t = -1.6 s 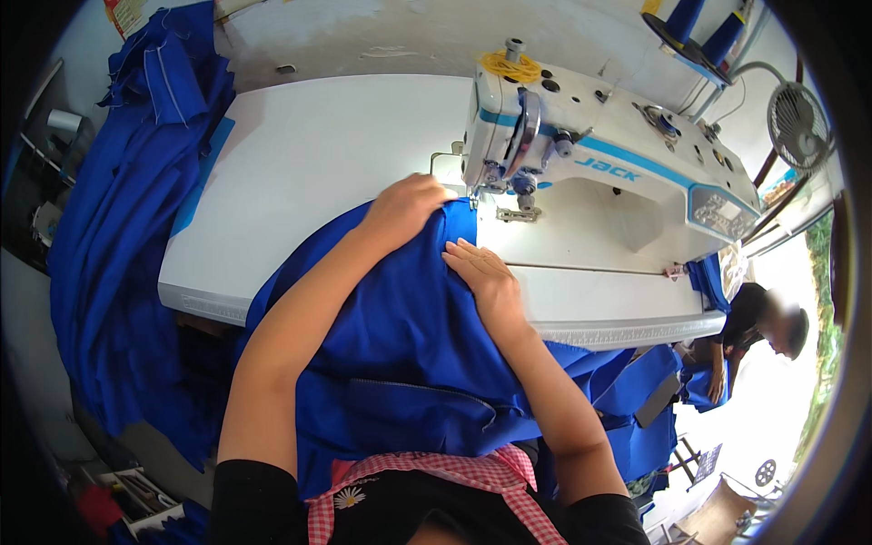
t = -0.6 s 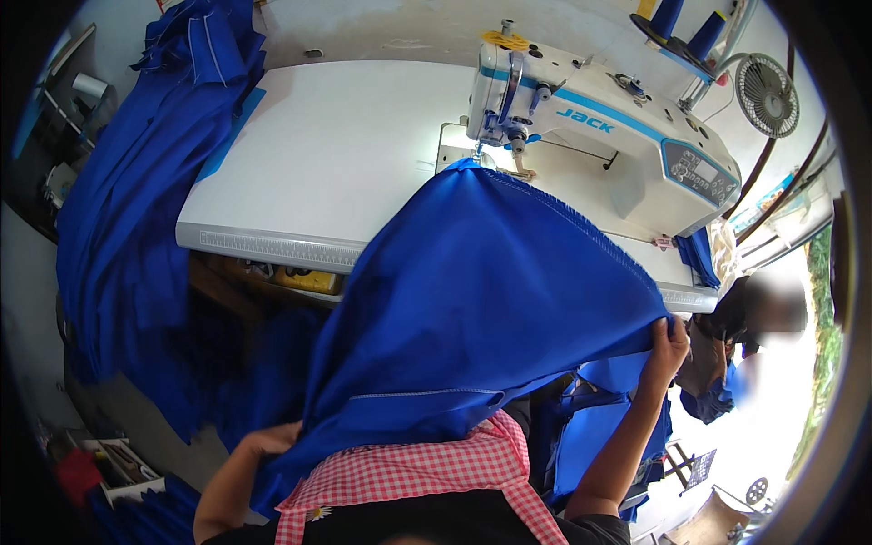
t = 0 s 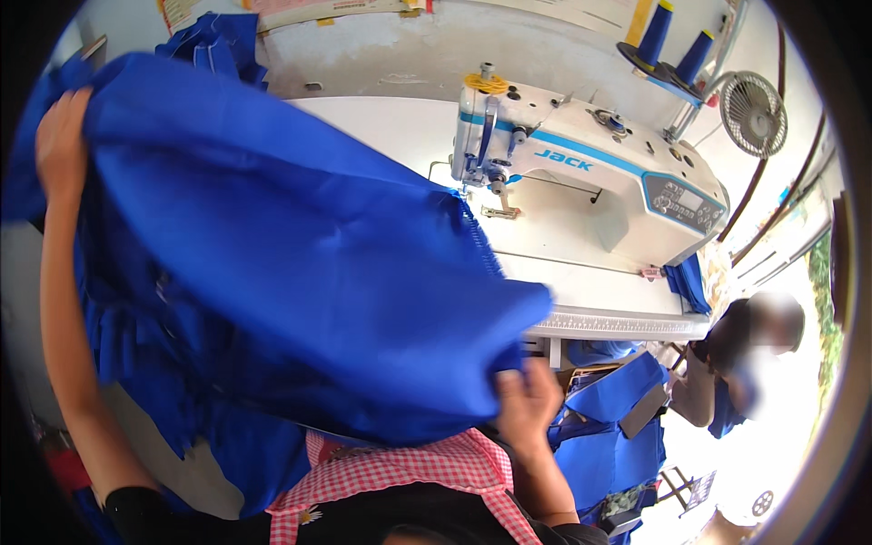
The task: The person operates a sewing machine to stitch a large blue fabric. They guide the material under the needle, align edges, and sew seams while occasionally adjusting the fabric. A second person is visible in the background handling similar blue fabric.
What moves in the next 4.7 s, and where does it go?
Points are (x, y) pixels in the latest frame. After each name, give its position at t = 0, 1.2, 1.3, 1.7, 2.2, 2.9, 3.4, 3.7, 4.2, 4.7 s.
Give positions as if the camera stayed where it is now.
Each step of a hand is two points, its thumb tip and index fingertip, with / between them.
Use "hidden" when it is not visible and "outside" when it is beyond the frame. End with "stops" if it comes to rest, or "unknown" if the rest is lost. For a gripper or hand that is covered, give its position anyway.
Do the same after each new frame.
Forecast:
large blue fabric garment: (293, 259) (308, 277) (307, 283) (303, 277) (322, 261) (339, 216) (344, 208) (346, 235) (316, 268) (292, 252)
left hand: (66, 127)/(81, 86) (415, 382)/(396, 377) (402, 410)/(395, 404) (404, 438)/(397, 429) (464, 265)/(462, 234) (447, 229)/(456, 225) (449, 178)/(455, 176) (358, 224)/(361, 202) (289, 204)/(293, 194) (229, 312)/(239, 305)
right hand: (499, 371)/(507, 369) (364, 461)/(373, 449) (415, 400)/(401, 390) (432, 360)/(416, 344) (414, 415)/(420, 398) (458, 327)/(432, 312) (452, 274)/(430, 257) (400, 355)/(390, 342) (374, 317)/(356, 326) (403, 297)/(388, 292)

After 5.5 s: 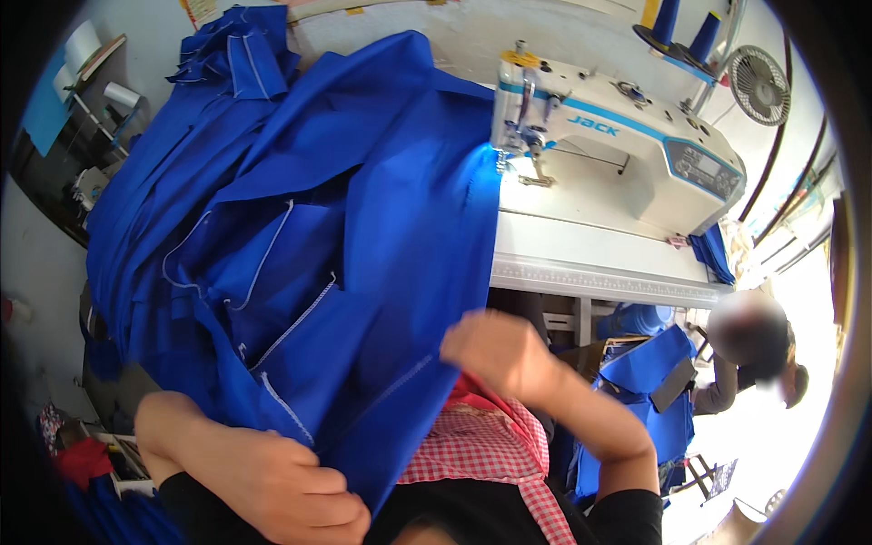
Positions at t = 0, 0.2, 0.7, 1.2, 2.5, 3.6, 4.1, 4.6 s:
large blue fabric garment: (354, 252) (370, 243) (378, 216) (387, 196) (388, 183) (390, 180) (391, 178) (384, 166)
left hand: (345, 511)/(346, 507) (441, 439)/(454, 439) (488, 248)/(504, 227) (496, 249)/(507, 223) (492, 157)/(488, 158) (495, 244)/(509, 208) (483, 245)/(497, 234) (487, 198)/(498, 188)
right hand: (464, 356)/(455, 348) (470, 411)/(462, 399) (469, 376)/(463, 361) (485, 329)/(477, 318) (506, 264)/(487, 255) (504, 255)/(502, 246) (508, 232)/(505, 226) (506, 209)/(504, 194)

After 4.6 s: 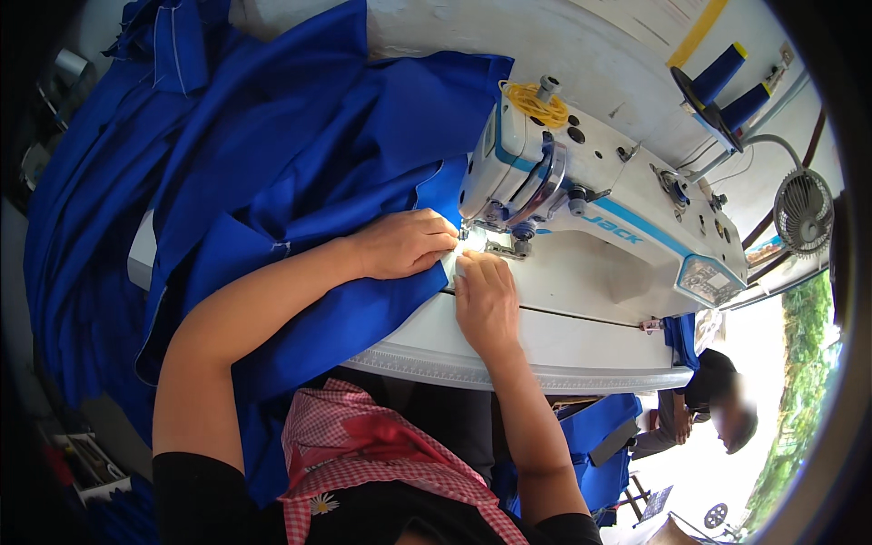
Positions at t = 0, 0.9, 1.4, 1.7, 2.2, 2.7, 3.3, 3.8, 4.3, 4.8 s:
large blue fabric garment: (313, 204) (321, 208) (273, 185) (269, 211) (270, 272) (303, 287) (326, 301) (302, 291) (304, 283) (300, 273)
left hand: (439, 258)/(455, 246) (401, 245)/(420, 232) (259, 118)/(267, 101) (228, 177)/(226, 163) (178, 204)/(182, 181) (311, 240)/(314, 208) (317, 223)/(318, 177) (440, 296)/(459, 277) (450, 289)/(460, 277) (450, 266)/(458, 257)
right hand: (462, 277)/(462, 260) (596, 432)/(612, 448) (597, 427)/(613, 441) (517, 389)/(517, 380) (324, 367)/(336, 338) (412, 368)/(400, 354) (506, 391)/(505, 374) (491, 315)/(485, 303) (502, 301)/(498, 292) (497, 292)/(500, 278)

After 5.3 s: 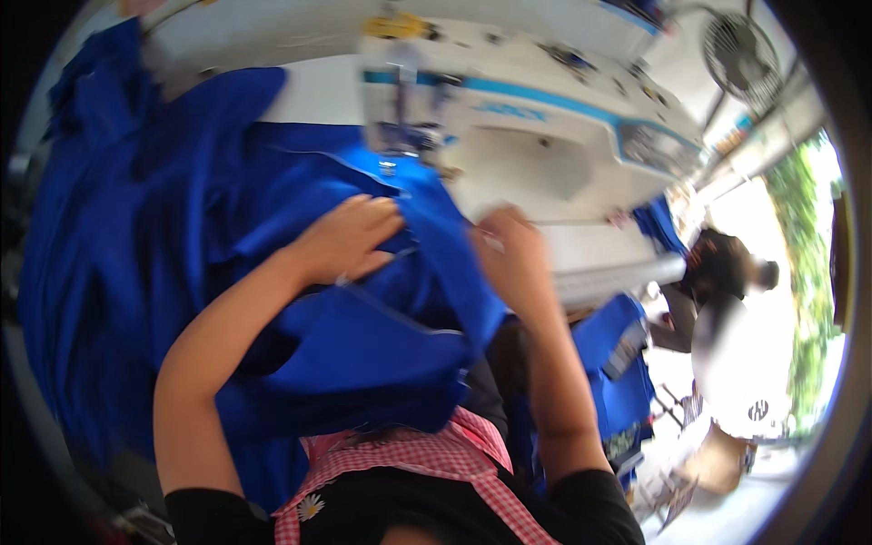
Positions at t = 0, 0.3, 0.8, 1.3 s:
large blue fabric garment: (293, 259) (290, 285) (299, 277) (303, 275)
left hand: (382, 259)/(399, 219) (358, 255)/(377, 214) (359, 198)/(373, 191) (375, 194)/(383, 191)
right hand: (472, 232)/(478, 230) (381, 231)/(399, 215) (393, 223)/(402, 214) (404, 229)/(406, 215)

